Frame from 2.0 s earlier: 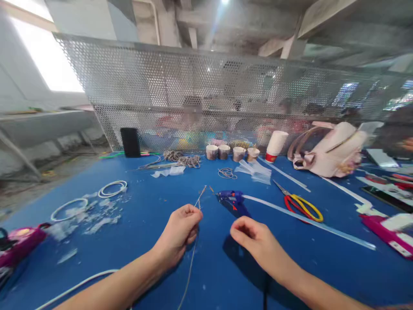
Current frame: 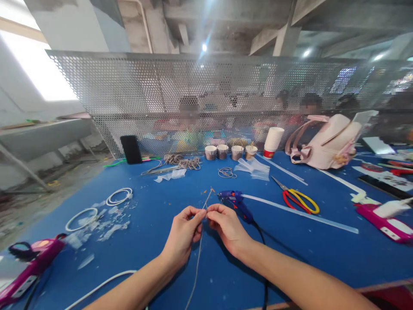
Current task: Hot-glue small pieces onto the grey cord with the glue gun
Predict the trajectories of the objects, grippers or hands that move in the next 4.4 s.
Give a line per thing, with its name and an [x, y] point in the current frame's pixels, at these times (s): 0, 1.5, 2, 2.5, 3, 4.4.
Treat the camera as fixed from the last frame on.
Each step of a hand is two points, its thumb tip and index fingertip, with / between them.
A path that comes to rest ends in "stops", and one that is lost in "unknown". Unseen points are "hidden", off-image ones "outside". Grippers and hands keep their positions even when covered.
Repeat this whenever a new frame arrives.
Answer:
thin grey cord: [204, 215] [204, 216] [200, 244] [196, 273] [162, 240] [161, 244]
left hand: [207, 209]/[202, 216] [206, 208]/[202, 217] [194, 243]/[189, 250] [165, 249]/[164, 265] [153, 244]/[152, 256] [155, 252]/[152, 261]
right hand: [207, 216]/[208, 214] [205, 213]/[207, 213] [200, 230]/[198, 229] [183, 248]/[180, 250] [165, 248]/[164, 250] [168, 249]/[162, 257]

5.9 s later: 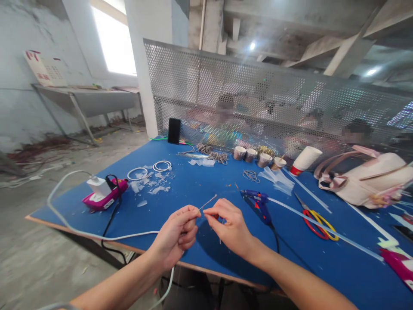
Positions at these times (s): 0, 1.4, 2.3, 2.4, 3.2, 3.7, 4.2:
thin grey cord: [203, 208] [203, 209] [219, 234] [218, 236] [209, 219] [215, 236] [207, 211]
left hand: [200, 211]/[195, 217] [201, 211]/[196, 218] [213, 236]/[206, 239] [211, 238]/[206, 240] [206, 220]/[202, 227] [212, 239]/[207, 241] [206, 214]/[202, 223]
right hand: [207, 213]/[202, 217] [206, 218]/[204, 222] [214, 230]/[213, 226] [215, 231]/[215, 229] [210, 220]/[208, 224] [215, 233]/[213, 237] [212, 221]/[207, 226]

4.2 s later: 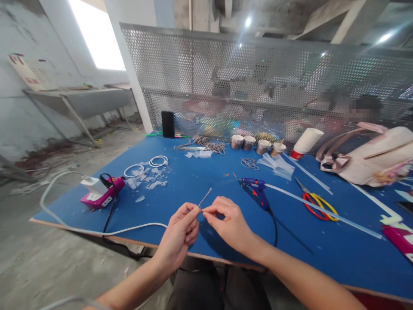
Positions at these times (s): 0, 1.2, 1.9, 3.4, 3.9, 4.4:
thin grey cord: [201, 202] [208, 200] [225, 193] [216, 193] [225, 191] [217, 190]
left hand: [199, 206]/[196, 214] [208, 200]/[203, 211] [227, 196]/[221, 202] [221, 186]/[218, 187] [228, 195]/[222, 201] [223, 184]/[218, 189]
right hand: [206, 212]/[202, 217] [219, 191]/[216, 190] [231, 182]/[229, 186] [234, 195]/[231, 196] [233, 178]/[231, 183] [260, 198]/[265, 209]

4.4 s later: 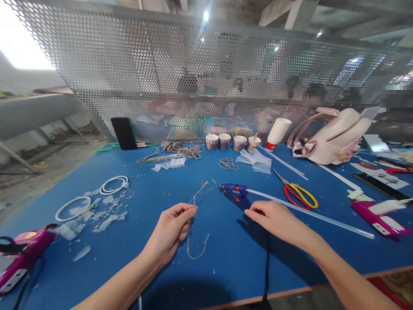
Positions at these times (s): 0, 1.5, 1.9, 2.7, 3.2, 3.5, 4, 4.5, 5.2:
blue hot glue gun: [236, 191] [230, 209] [230, 211] [230, 211] [229, 213] [229, 212] [228, 211] [229, 211] [232, 208]
right hand: [244, 209]/[251, 221] [226, 216]/[232, 225] [225, 218]/[232, 227] [225, 218]/[237, 227] [224, 220]/[237, 228] [224, 220]/[237, 227] [224, 219]/[235, 227] [224, 218]/[233, 227] [227, 216]/[235, 227]

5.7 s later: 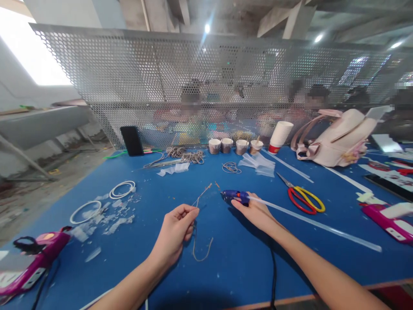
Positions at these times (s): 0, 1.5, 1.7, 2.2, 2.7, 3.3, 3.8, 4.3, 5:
thin grey cord: [196, 219] [200, 214] [200, 215] [201, 215] [200, 217] [206, 232] [194, 213] [191, 208] [187, 206]
left hand: [201, 208]/[196, 214] [203, 214]/[196, 224] [202, 215]/[195, 217] [200, 210]/[196, 218] [199, 217]/[194, 221] [201, 230]/[194, 235] [190, 217]/[193, 224] [186, 209]/[183, 216] [185, 208]/[185, 216]
right hand: [233, 200]/[236, 200] [200, 218]/[200, 217] [199, 218]/[202, 220] [201, 218]/[202, 220] [206, 217]/[207, 216] [207, 228]/[209, 226] [199, 218]/[195, 224] [193, 210]/[192, 209] [192, 211]/[190, 218]

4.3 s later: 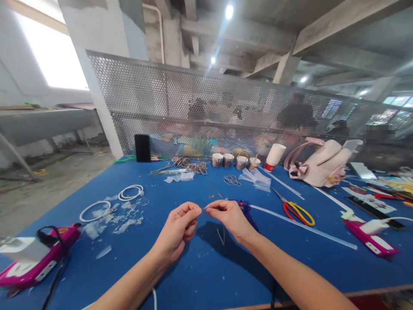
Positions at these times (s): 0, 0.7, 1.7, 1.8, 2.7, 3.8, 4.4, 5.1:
thin grey cord: [204, 209] [200, 208] [209, 216] [204, 214] [201, 205] [207, 213] [213, 218] [210, 217]
left hand: [202, 208]/[197, 216] [200, 208]/[198, 216] [205, 214]/[199, 221] [203, 212]/[199, 220] [199, 206]/[198, 211] [208, 211]/[202, 220] [214, 219]/[209, 229] [212, 214]/[206, 225]
right hand: [205, 211]/[203, 211] [204, 212]/[202, 218] [206, 212]/[206, 215] [207, 212]/[205, 215] [204, 219]/[197, 222] [213, 197]/[213, 205] [216, 200]/[215, 206] [213, 203]/[212, 209]

